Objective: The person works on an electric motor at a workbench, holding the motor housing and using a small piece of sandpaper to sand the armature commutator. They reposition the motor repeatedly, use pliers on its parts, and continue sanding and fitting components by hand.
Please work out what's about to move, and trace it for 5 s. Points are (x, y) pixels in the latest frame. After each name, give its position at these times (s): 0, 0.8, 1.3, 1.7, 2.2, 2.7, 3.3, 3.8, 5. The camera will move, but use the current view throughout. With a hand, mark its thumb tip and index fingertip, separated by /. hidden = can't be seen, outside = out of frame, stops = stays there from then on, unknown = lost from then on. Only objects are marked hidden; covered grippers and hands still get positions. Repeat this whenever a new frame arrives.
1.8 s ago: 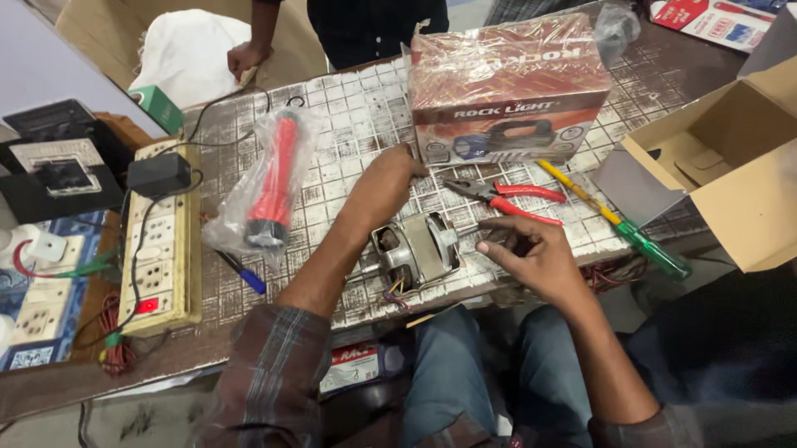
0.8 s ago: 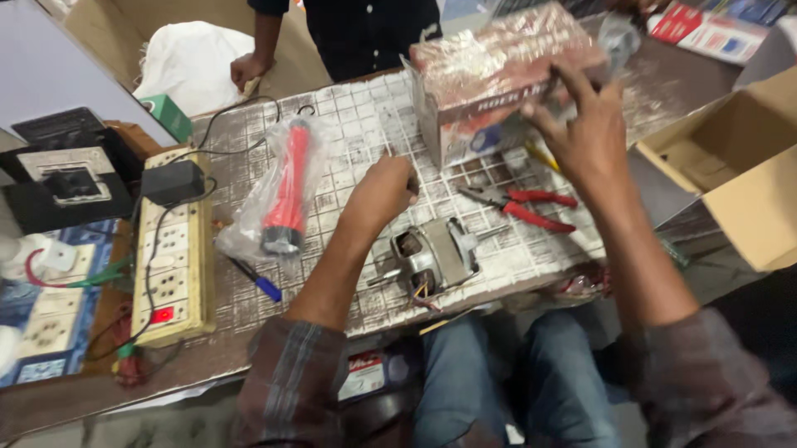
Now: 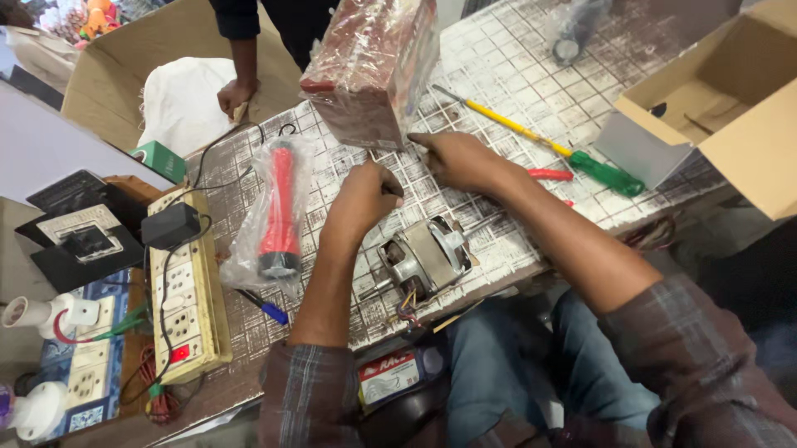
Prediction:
plastic-wrapped Rock Light box: (372, 68) (363, 94) stops
yellow screwdriver with green handle: (554, 147) (554, 147) (554, 147) (552, 142) (571, 135) stops
left hand: (399, 202)/(399, 191) (397, 204)/(398, 197) (397, 207)/(397, 202) (395, 205)/(396, 203) (392, 215)/(394, 212) (396, 212)/(396, 205) (302, 210)/(306, 204) (323, 246)/(319, 239) (432, 292)/(393, 224)
right hand: (422, 153)/(402, 123) (430, 165)/(399, 128) (430, 166)/(402, 130) (445, 136)/(461, 126) (486, 154)/(495, 130) (480, 191)/(477, 183) (500, 173)/(499, 165) (502, 176)/(501, 168) (508, 222)/(504, 206)

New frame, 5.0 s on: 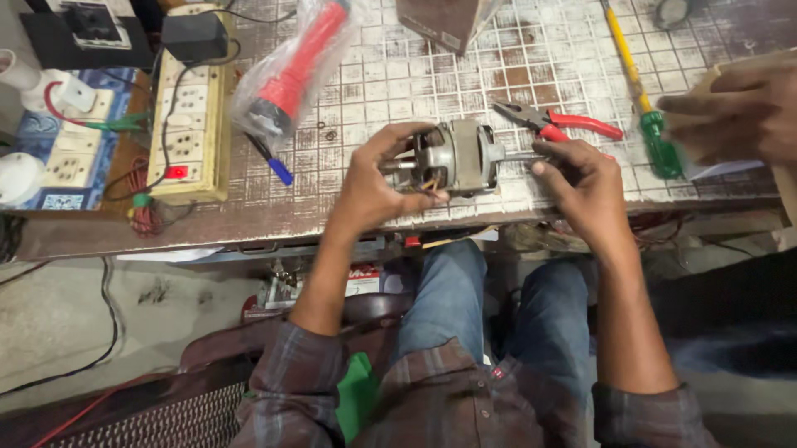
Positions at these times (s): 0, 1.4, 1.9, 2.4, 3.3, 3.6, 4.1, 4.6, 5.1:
left hand: (444, 203)/(429, 124) (427, 189)/(402, 121) (435, 203)/(411, 126) (437, 210)/(412, 127) (439, 205)/(406, 120) (434, 208)/(412, 126) (430, 213)/(409, 129) (425, 207)/(408, 131) (425, 198)/(411, 128)
right hand: (537, 167)/(539, 150) (515, 172)/(523, 161) (526, 172)/(527, 158) (527, 176)/(526, 159) (532, 173)/(530, 156) (526, 177)/(529, 159) (519, 187)/(521, 171) (523, 181)/(527, 178) (528, 182)/(527, 177)

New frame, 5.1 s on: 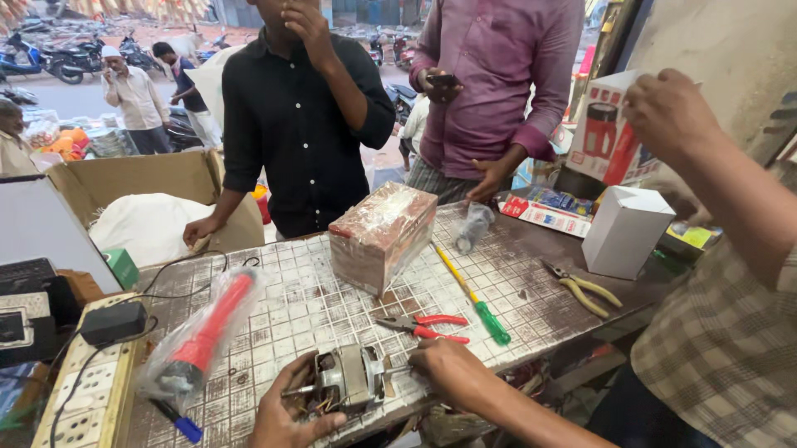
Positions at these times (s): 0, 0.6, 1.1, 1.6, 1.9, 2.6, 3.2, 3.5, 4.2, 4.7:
small piece of sandpaper: (389, 376) (389, 376) (389, 376) (389, 376) (397, 398) (398, 380) hidden hidden (395, 379) hidden
left hand: (339, 416)/(316, 354) (342, 421)/(314, 358) (342, 422)/(315, 357) (344, 426)/(315, 356) (346, 420)/(314, 357) (361, 427)/(321, 346) (363, 423)/(349, 338) (363, 419)/(349, 340) (379, 414)/(356, 341) (375, 414)/(353, 341)
right hand: (423, 375)/(421, 370) (424, 373)/(420, 369) (420, 378)/(415, 369) (412, 392)/(417, 372) (412, 427)/(403, 403) (408, 381)/(394, 360) (403, 392)/(389, 373) (410, 391)/(404, 370) (405, 392)/(405, 376) (415, 396)/(409, 378)

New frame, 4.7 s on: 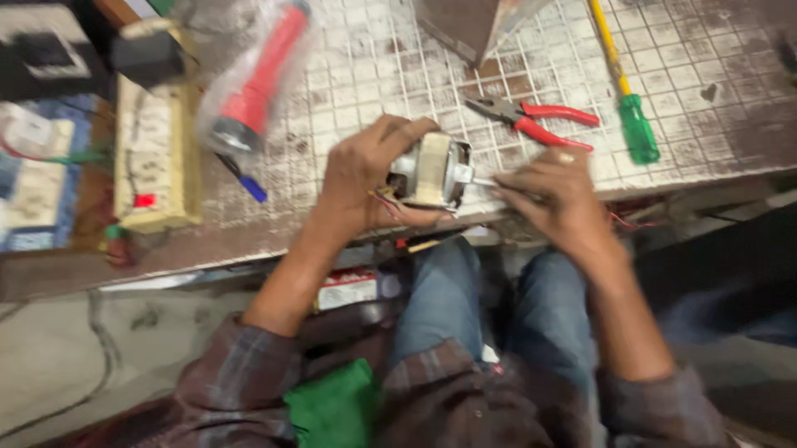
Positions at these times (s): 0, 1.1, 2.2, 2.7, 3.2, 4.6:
small piece of sandpaper: hidden (535, 170) (471, 194) (489, 149) (481, 167) (666, 58)
left hand: (445, 215)/(430, 125) (452, 213)/(438, 126) (464, 212)/(441, 121) (462, 214)/(439, 121) (461, 213)/(443, 122) (444, 230)/(436, 113)
right hand: (495, 199)/(493, 179) (555, 164)/(546, 145) (491, 190)/(490, 175) (508, 168)/(503, 142) (495, 189)/(478, 167) (675, 72)/(681, 58)

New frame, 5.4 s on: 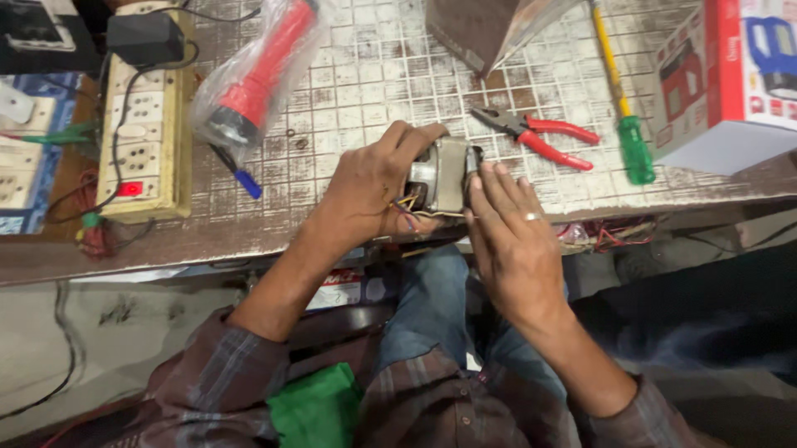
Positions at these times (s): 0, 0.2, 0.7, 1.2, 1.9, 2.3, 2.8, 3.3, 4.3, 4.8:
metal electric motor: (446, 177) (444, 176) (444, 173) (447, 174) (450, 172) (443, 168) (439, 170) (440, 145) stops
small piece of sandpaper: hidden hidden hidden (541, 155) (520, 131) hidden hidden hidden hidden hidden
left hand: (450, 233)/(440, 127) (448, 229)/(439, 128) (454, 232)/(442, 126) (441, 215)/(443, 127) (447, 224)/(443, 124) (451, 223)/(439, 120) (443, 225)/(437, 123) (441, 200)/(426, 118) (440, 186)/(432, 99) (450, 197)/(426, 104)
right hand: (468, 201)/(475, 165) (468, 200)/(475, 162) (468, 196)/(475, 160) (545, 184)/(544, 162) (519, 161)/(520, 134) (451, 215)/(456, 161) (449, 242)/(458, 152) (471, 189)/(455, 148) (448, 201)/(465, 154) (485, 194)/(479, 171)

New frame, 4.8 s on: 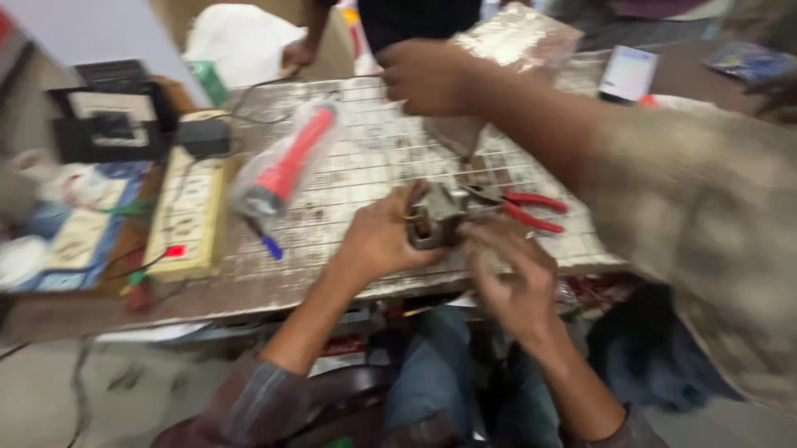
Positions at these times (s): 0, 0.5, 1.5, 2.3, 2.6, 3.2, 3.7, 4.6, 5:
metal electric motor: (436, 214) (450, 240) (436, 234) (435, 227) (443, 230) (450, 233) (452, 230) stops
small piece of sandpaper: hidden hidden hidden (534, 289) (479, 234) (461, 236) (461, 255) (490, 265) (483, 270)
left hand: (445, 258)/(422, 183) (430, 269)/(444, 215) (442, 272)/(425, 196) (399, 284)/(417, 200) (454, 273)/(419, 178) (456, 279)/(444, 194) (455, 276)/(447, 195) (464, 260)/(441, 188) (463, 268)/(461, 204)
right hand: (472, 253)/(465, 233) outside/(434, 429) outside (534, 286)/(530, 266) (489, 242)/(476, 221) (457, 265)/(461, 213) (445, 282)/(461, 219) (504, 275)/(504, 267) (483, 284)/(484, 279)

